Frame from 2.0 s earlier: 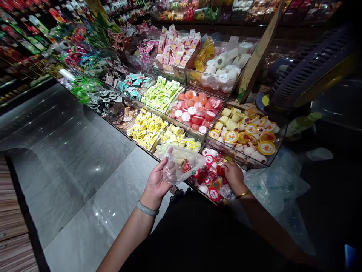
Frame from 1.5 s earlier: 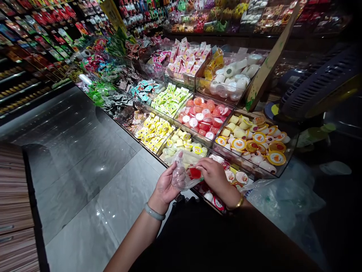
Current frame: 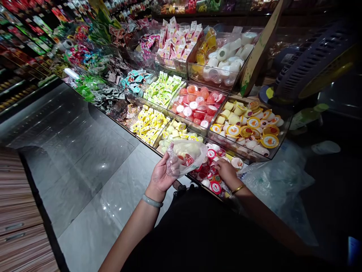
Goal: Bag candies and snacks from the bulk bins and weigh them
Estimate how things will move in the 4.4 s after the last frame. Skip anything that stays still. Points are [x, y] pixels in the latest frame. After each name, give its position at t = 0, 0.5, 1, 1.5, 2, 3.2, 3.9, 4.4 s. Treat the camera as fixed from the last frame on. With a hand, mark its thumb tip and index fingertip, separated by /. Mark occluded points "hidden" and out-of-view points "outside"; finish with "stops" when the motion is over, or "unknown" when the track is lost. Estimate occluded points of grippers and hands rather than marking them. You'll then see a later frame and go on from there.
clear plastic bag of jelly cups: [187, 157] [188, 157] [175, 152] [175, 143] [178, 147] [179, 143] stops
dark red jelly cup: [214, 167] [201, 156] hidden hidden hidden hidden hidden hidden
left hand: [169, 154]/[173, 147] [170, 154]/[174, 147] [162, 144]/[167, 138] [165, 135]/[162, 138] [163, 141]/[163, 144] [165, 136]/[169, 130] [165, 135]/[169, 130] [164, 136]/[165, 137]
right hand: [218, 166]/[215, 166] [211, 154]/[208, 156] [189, 153]/[187, 148] [200, 127]/[201, 129] [212, 111]/[213, 111] [193, 136]/[192, 138] [197, 129]/[195, 128] [203, 106]/[203, 106]

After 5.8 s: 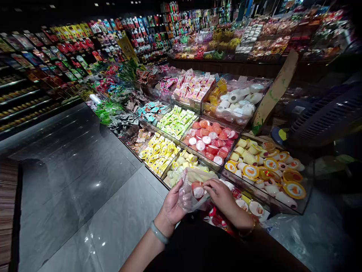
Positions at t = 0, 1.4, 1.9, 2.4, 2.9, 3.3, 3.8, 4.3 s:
clear plastic bag of jelly cups: [195, 189] [202, 185] [202, 184] [202, 186] [197, 187] [197, 187] [198, 185] [199, 184]
coral-red jelly cup: [197, 190] [202, 181] [201, 180] [202, 183] hidden hidden hidden hidden
coral-red jelly cup: hidden hidden [215, 149] [215, 172] [203, 187] [200, 184] [199, 181] [198, 180]
left hand: [183, 180]/[186, 182] [183, 175]/[188, 169] [184, 176]/[189, 172] [184, 176]/[188, 175] [185, 178]/[188, 180] [182, 178]/[186, 175] [181, 177]/[184, 176] [181, 176]/[182, 181]
right hand: [205, 186]/[203, 189] [218, 150]/[217, 148] [218, 144]/[216, 145] [221, 168]/[221, 168] [206, 182]/[203, 183] [209, 174]/[206, 175] [208, 151]/[206, 147] [202, 144]/[201, 141]

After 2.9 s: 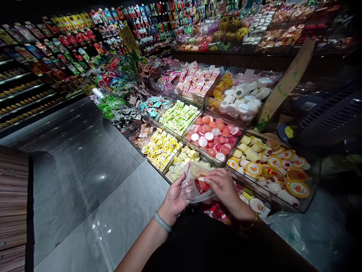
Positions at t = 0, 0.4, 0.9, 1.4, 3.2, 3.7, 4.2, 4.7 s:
clear plastic bag of jelly cups: [198, 183] [198, 182] [199, 181] [200, 180] [199, 182] [206, 185] [206, 187] [201, 187]
coral-red jelly cup: [204, 183] [201, 179] [200, 177] [199, 176] hidden hidden hidden hidden
coral-red jelly cup: hidden hidden [202, 142] [202, 141] hidden [208, 179] [208, 181] hidden
cream jelly cup with yellow lid: hidden hidden hidden hidden hidden [253, 169] [254, 168] [215, 178]
left hand: [186, 174]/[189, 175] [183, 173]/[187, 170] [182, 172]/[186, 172] [183, 171]/[184, 176] [185, 173]/[190, 167] [190, 174]/[194, 174] [190, 176]/[194, 170] [188, 176]/[191, 181]
right hand: [207, 178]/[204, 179] [210, 170]/[208, 170] [210, 147]/[208, 143] [204, 140]/[203, 137] unknown

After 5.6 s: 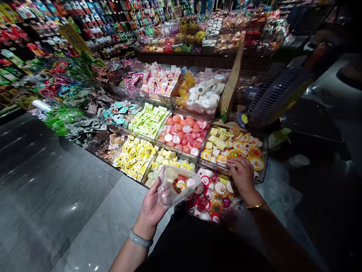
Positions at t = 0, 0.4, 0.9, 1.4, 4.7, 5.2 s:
clear plastic bag of jelly cups: [178, 186] [180, 187] [180, 186] [175, 186] hidden outside
amber jelly cup: [235, 155] [233, 155] [219, 160] [170, 182] hidden hidden
right hand: [228, 163]/[227, 163] [235, 158]/[237, 150] [217, 164]/[218, 155] [185, 190]/[181, 177] unknown

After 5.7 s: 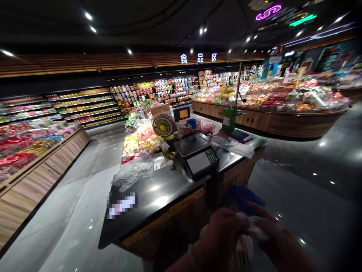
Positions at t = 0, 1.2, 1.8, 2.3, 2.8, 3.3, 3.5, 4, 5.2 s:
clear plastic bag of jelly cups: [244, 242] [195, 135] [196, 140] stops
left hand: [248, 229]/[250, 229] [195, 124]/[195, 126] [195, 131]/[194, 127] [202, 152]/[201, 149] [205, 155]/[205, 152] [206, 155]/[207, 153] [208, 154]/[209, 152] [212, 150]/[212, 149] [215, 144]/[214, 143]
right hand: [254, 230]/[248, 220] [222, 146]/[220, 144] [221, 158]/[220, 157] [213, 159]/[217, 155] [213, 159]/[217, 156] [213, 159]/[217, 155] [212, 159]/[216, 155] [215, 141]/[212, 138] [216, 138]/[216, 140]

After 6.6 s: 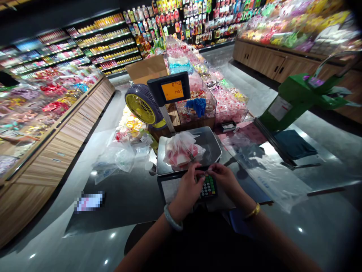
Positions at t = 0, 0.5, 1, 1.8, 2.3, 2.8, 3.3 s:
clear plastic bag of jelly cups: [183, 150] [185, 153] [180, 167] [169, 195] [130, 268] outside outside
small white price label: [204, 172] [211, 158] [207, 162] hidden hidden hidden hidden
left hand: [202, 179]/[201, 166] [185, 140]/[183, 141] [175, 152]/[174, 153] [170, 199]/[160, 181] unknown
right hand: [207, 170]/[210, 172] [209, 157]/[213, 159] [207, 162]/[206, 161] [159, 201]/[163, 201] [123, 256]/[126, 250] outside unknown

